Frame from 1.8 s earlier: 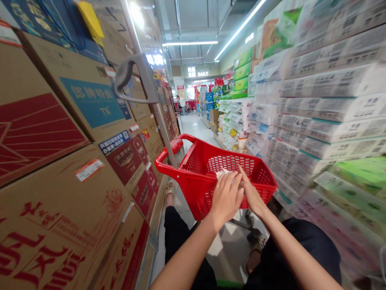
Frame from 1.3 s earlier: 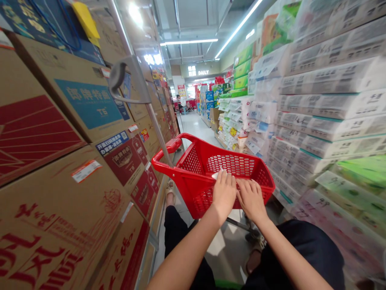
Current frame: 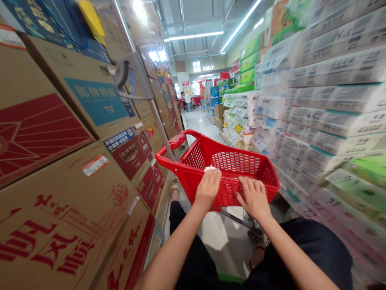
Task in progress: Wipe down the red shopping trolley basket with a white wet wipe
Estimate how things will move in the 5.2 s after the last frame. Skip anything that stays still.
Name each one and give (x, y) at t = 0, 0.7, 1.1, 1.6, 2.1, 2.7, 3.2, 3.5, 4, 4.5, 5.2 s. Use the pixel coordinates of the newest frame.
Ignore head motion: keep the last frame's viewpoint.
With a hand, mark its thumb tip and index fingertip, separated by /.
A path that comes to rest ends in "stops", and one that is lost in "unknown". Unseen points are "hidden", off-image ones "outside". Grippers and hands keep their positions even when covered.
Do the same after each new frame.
red shopping trolley: (220, 170) (220, 167) (219, 166) (221, 162) (224, 164) (222, 161) (219, 161) (218, 161) (217, 162) (213, 161) (210, 163)
white wet wipe: (210, 169) (228, 170) (203, 164) (216, 167) (218, 171) (212, 167) (213, 172) (207, 171) (208, 178) (202, 181) (194, 182)
left hand: (215, 181)/(220, 172) (234, 187)/(239, 175) (205, 176)/(211, 165) (223, 179)/(227, 170) (225, 183)/(228, 174) (216, 179)/(222, 170) (213, 185)/(221, 176) (210, 186)/(216, 174) (209, 197)/(219, 184) (204, 195)/(207, 183) (192, 198)/(200, 183)
right hand: (240, 191)/(239, 175) (241, 191)/(240, 173) (239, 191)/(237, 173) (230, 193)/(228, 172) (241, 207)/(237, 186) (239, 194)/(236, 189) (235, 194)/(227, 187) (243, 194)/(235, 181) (237, 198)/(229, 183) (227, 203)/(223, 183) (226, 207)/(220, 186)

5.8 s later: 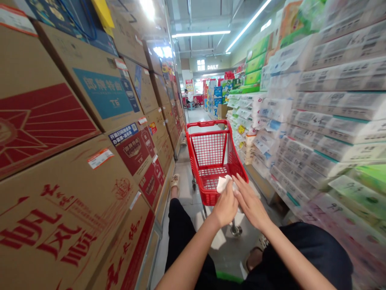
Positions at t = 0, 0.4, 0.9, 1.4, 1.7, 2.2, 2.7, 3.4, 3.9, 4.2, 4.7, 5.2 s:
red shopping trolley: (215, 161) (215, 160) (213, 162) (214, 162) (214, 164) (214, 168) (220, 169) (225, 171) (230, 172) (232, 171) (236, 169) (239, 166)
white wet wipe: (224, 184) (224, 188) (217, 191) (219, 191) (235, 188) (225, 198) (225, 192) (227, 183) (216, 191) (229, 181) (233, 179) (235, 170)
left hand: (236, 195)/(235, 179) (222, 189)/(219, 178) (217, 196)/(215, 174) (221, 198)/(218, 188) (217, 195)/(216, 194) (203, 189)/(205, 192) (221, 199)/(218, 184) (210, 194)/(210, 183) (216, 201)/(211, 202) (214, 199)/(212, 197) (214, 199)/(214, 189) (214, 189)/(215, 176)
right hand: (237, 194)/(233, 177) (230, 192)/(226, 186) (225, 195)/(218, 189) (224, 196)/(220, 191) (243, 194)/(234, 188) (234, 202)/(227, 196) (233, 194)/(225, 189) (233, 186)/(226, 182) (228, 198)/(218, 189) (236, 186)/(228, 177) (241, 184)/(233, 175) (245, 177)/(236, 167)

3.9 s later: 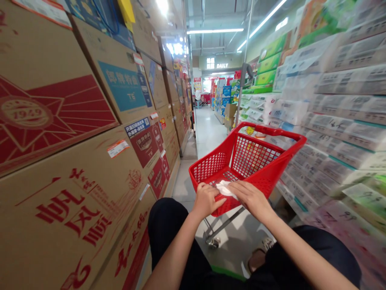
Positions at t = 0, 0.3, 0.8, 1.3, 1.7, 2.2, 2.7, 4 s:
red shopping trolley: (240, 171) (242, 170) (246, 169) (249, 165) stops
white wet wipe: (225, 188) (239, 179) (243, 177) (245, 169) (228, 173) (250, 166) (258, 164) (267, 164)
left hand: (225, 198)/(219, 198) (223, 196)/(220, 194) (222, 196)/(222, 186) (222, 187)/(224, 174) (224, 187)/(224, 173) (225, 187)/(226, 175) (225, 186)/(226, 176) (222, 186)/(224, 174)
right hand: (238, 196)/(227, 186) (246, 185)/(238, 176) (251, 184)/(243, 174) (255, 177)/(246, 166) (234, 180)/(228, 170) (256, 177)/(247, 163) (265, 173)/(257, 161) (272, 175)/(265, 162)

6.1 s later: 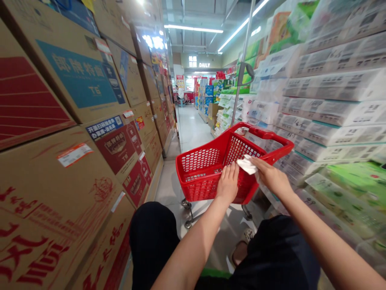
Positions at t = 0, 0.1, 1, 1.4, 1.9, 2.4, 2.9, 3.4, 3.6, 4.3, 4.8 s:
white wet wipe: (247, 164) (256, 160) (236, 169) (261, 152) (238, 161) (241, 159) (232, 162) (244, 160) (230, 167) (246, 159) (215, 173)
right hand: (258, 170)/(250, 158) (264, 166)/(258, 154) (246, 176)/(238, 162) (268, 162)/(266, 150) (252, 176)/(239, 162) (251, 175)/(241, 160) (240, 176)/(233, 162) (251, 173)/(244, 159) (241, 181)/(230, 166) (251, 173)/(243, 159) (228, 188)/(215, 173)

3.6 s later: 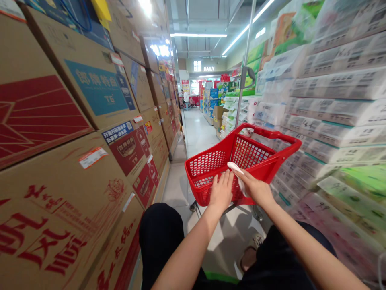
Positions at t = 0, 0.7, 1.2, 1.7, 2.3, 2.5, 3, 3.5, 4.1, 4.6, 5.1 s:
red shopping trolley: (237, 168) (238, 167) (238, 165) (233, 166) (226, 164) (222, 164) (221, 163) (220, 166) stops
white wet wipe: (236, 169) (252, 161) (221, 175) (238, 164) (259, 151) (246, 153) (255, 153) (259, 160) (259, 164) stops
left hand: (231, 189)/(233, 172) (221, 189)/(222, 174) (220, 186)/(219, 180) (219, 185)/(220, 181) (204, 170)/(204, 167) (229, 171)/(229, 157) (233, 173)/(237, 157) (246, 170)/(252, 155) (251, 174)/(258, 156) stops
right hand: (248, 183)/(236, 168) (258, 175)/(250, 161) (234, 191)/(221, 175) unknown

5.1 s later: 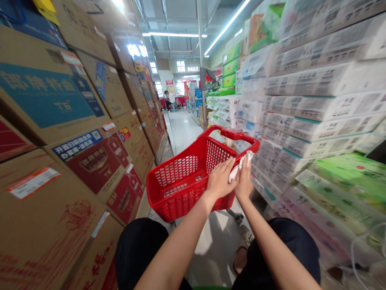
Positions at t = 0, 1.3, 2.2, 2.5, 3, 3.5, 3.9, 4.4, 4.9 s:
white wet wipe: (241, 164) (245, 161) (252, 157) (244, 165) (246, 160) (247, 159) (245, 160) (239, 171) (242, 172)
right hand: (240, 172)/(248, 158) (245, 166)/(253, 153) (253, 162)/(261, 154) (244, 170)/(244, 164) (249, 160)/(251, 157) (249, 161)/(249, 156) (248, 159)/(248, 155) (240, 173)/(242, 170) (247, 170)/(249, 167)

